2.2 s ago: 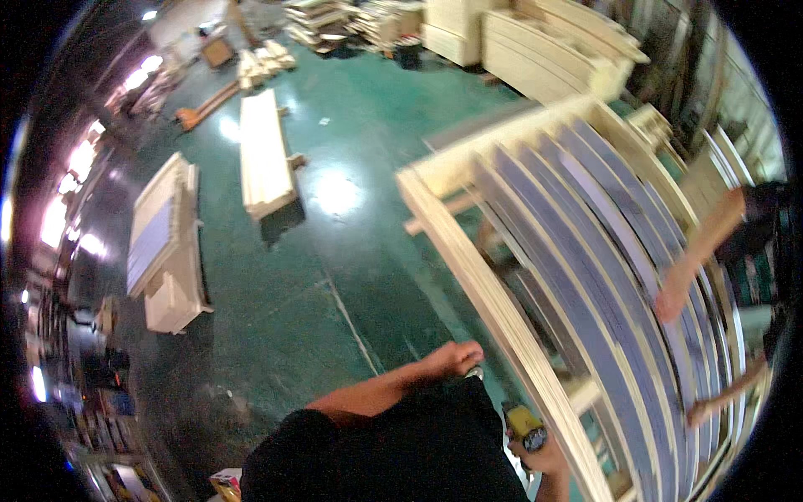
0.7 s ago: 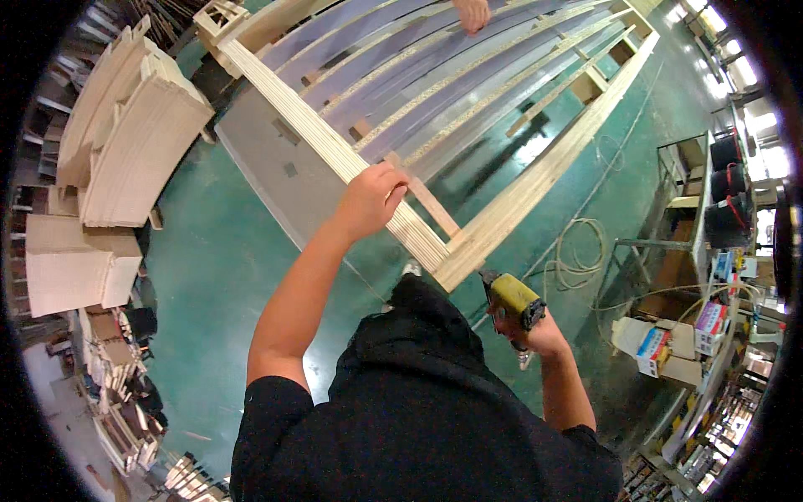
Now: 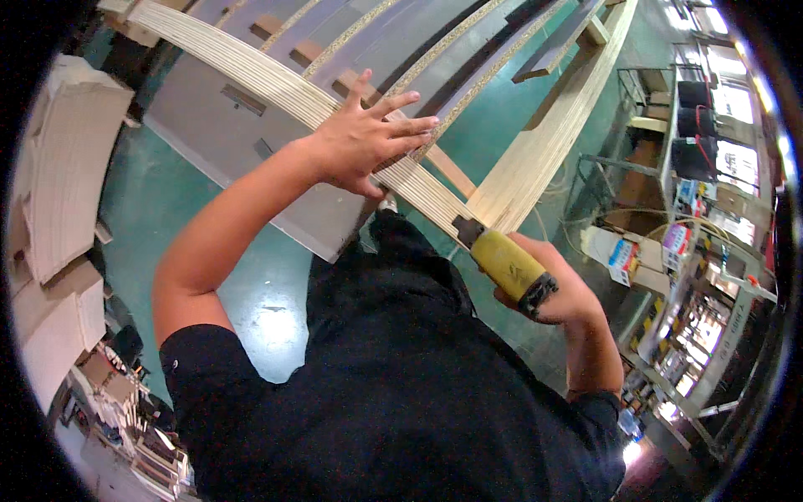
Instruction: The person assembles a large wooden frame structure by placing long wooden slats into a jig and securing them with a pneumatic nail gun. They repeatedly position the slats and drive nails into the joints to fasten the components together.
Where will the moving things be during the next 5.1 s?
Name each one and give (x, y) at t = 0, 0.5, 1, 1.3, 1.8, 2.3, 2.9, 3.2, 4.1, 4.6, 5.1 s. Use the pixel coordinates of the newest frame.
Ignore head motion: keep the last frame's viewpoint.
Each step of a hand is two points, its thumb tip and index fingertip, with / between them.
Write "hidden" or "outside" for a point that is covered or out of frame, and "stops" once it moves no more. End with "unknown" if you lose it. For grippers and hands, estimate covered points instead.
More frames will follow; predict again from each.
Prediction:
yellow pneumatic nail gun: (508, 266) (461, 186) (464, 182) (463, 185) (462, 184) (466, 187) (456, 164) (427, 138) (425, 142) (433, 149) (371, 91)
left hand: (373, 196)/(428, 137) (380, 191)/(434, 144) (384, 189)/(434, 143) (388, 186)/(428, 147) (387, 185)/(430, 148) (387, 184)/(429, 146) (348, 152)/(404, 90) (351, 154)/(401, 102) (354, 148)/(397, 104) (312, 129)/(342, 63) (292, 126)/(342, 53)
right hand: (497, 296)/(487, 258) (453, 224)/(450, 183) (456, 224)/(451, 186) (456, 222)/(450, 187) (454, 220)/(449, 185) (456, 224)/(453, 191) (450, 209)/(443, 168) (419, 180)/(418, 153) (417, 184)/(418, 158) (432, 186)/(421, 157) (372, 138)/(370, 117)

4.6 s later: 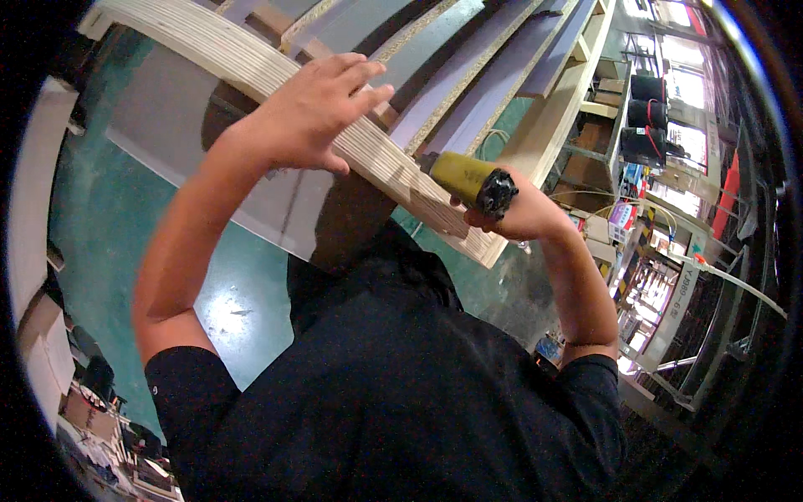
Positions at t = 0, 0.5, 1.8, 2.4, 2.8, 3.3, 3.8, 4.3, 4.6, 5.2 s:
yellow pneumatic nail gun: (468, 181) (431, 129) (413, 108) (394, 102) (396, 106) (411, 103) (403, 103) (411, 122) (493, 246) (418, 321)
left hand: (337, 150)/(387, 86) (310, 144)/(376, 69) (326, 142)/(383, 73) (315, 148)/(370, 78) (318, 147)/(372, 77) (323, 149)/(382, 80) (322, 148)/(382, 79) (324, 141)/(382, 77) (321, 140)/(375, 70) (313, 132)/(373, 62)
right hand: (469, 215)/(455, 186) (436, 181)/(425, 155) (410, 155)/(402, 133) (401, 144)/(395, 131) (400, 148)/(398, 133) (413, 152)/(403, 127) (407, 147)/(394, 123) (415, 168)/(398, 139) (480, 284)/(473, 255) (404, 335)/(404, 320)

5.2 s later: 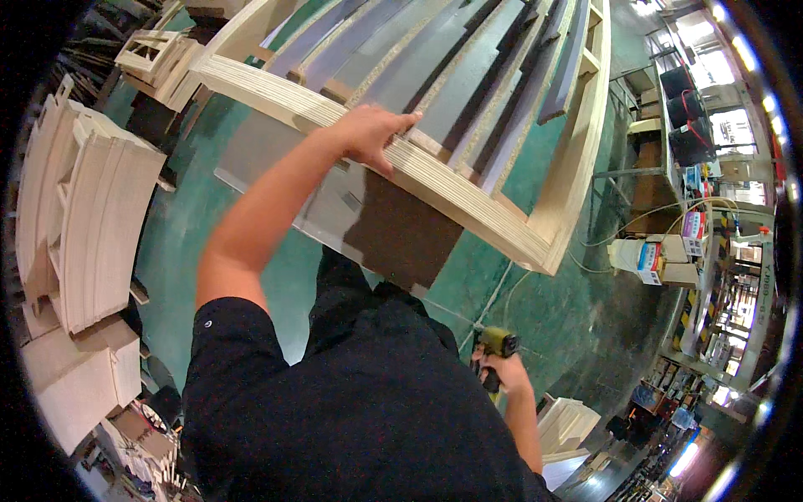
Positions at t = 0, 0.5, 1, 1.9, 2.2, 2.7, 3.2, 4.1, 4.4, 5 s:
yellow pneumatic nail gun: (496, 344) (423, 201) (394, 112) (393, 112) (398, 118) (369, 130) (331, 68) (319, 78) stops
left hand: (385, 172)/(420, 114) (335, 147)/(380, 86) (337, 148)/(379, 101) (342, 147)/(377, 103) (343, 147)/(376, 103) (298, 121)/(331, 57) (292, 121)/(331, 64) stops
right hand: (481, 358)/(482, 344) (415, 239)/(412, 204) (393, 138)/(392, 127) (386, 137)/(394, 129) (394, 145)/(393, 133) (366, 155)/(363, 138) (324, 95)/(326, 88) (317, 102)/(322, 99) stops

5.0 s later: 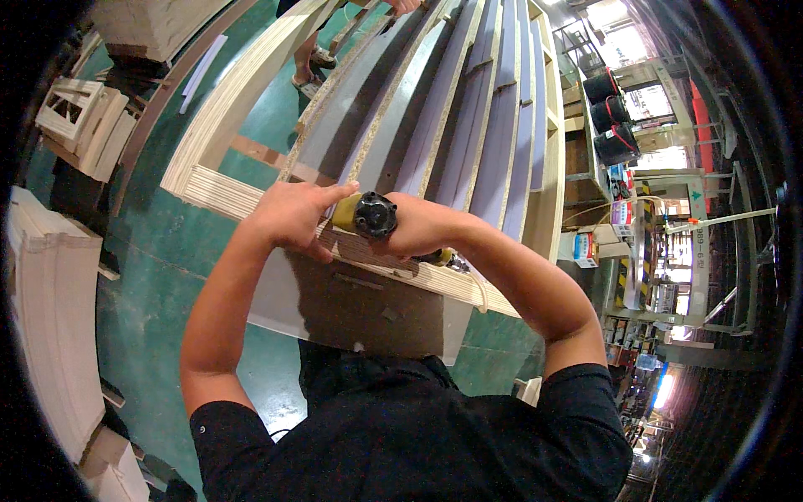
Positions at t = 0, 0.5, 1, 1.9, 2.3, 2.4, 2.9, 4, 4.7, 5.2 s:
yellow pneumatic nail gun: (365, 215) (374, 212) (375, 208) (378, 206) (379, 207) (379, 209) (399, 229) (389, 224) (387, 226) (445, 346)
left hand: (322, 255)/(351, 185) (325, 256)/(357, 183) (326, 254)/(355, 183) (322, 252)/(360, 178) (324, 254)/(360, 181) (324, 253)/(360, 180) (321, 251)/(357, 178) (323, 257)/(357, 181) (324, 258)/(358, 182) (321, 245)/(330, 213)
right hand: (378, 251)/(376, 240) (387, 249)/(376, 232) (389, 242)/(373, 227) (389, 245)/(370, 223) (387, 244)/(368, 222) (386, 242)/(367, 223) (410, 265)/(390, 247) (397, 259)/(383, 238) (400, 262)/(381, 233) (450, 364)/(436, 344)

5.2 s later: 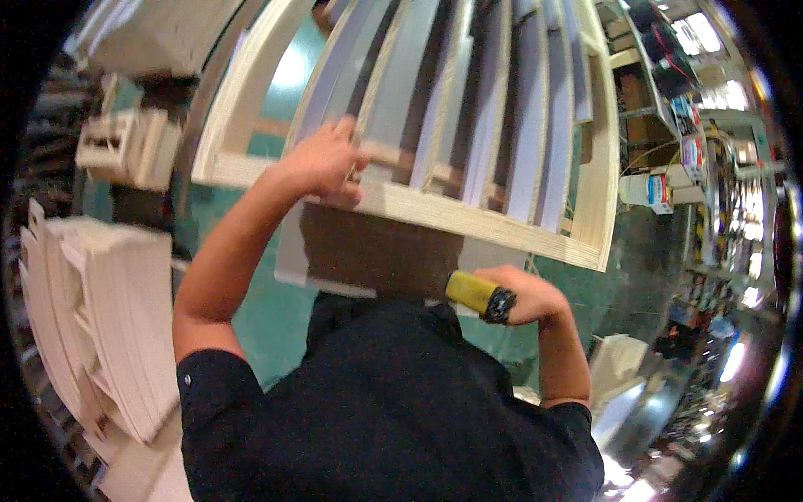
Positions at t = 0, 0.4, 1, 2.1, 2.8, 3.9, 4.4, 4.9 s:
left hand: (348, 200)/(354, 169) (328, 178)/(333, 166) (317, 190)/(328, 161) (316, 184)/(324, 163) (313, 183)/(328, 158) (323, 187)/(329, 165) (318, 162)/(325, 163) (318, 165)/(329, 166)
right hand: (484, 315)/(470, 293) (473, 324)/(467, 299) (463, 321)/(461, 302) stops

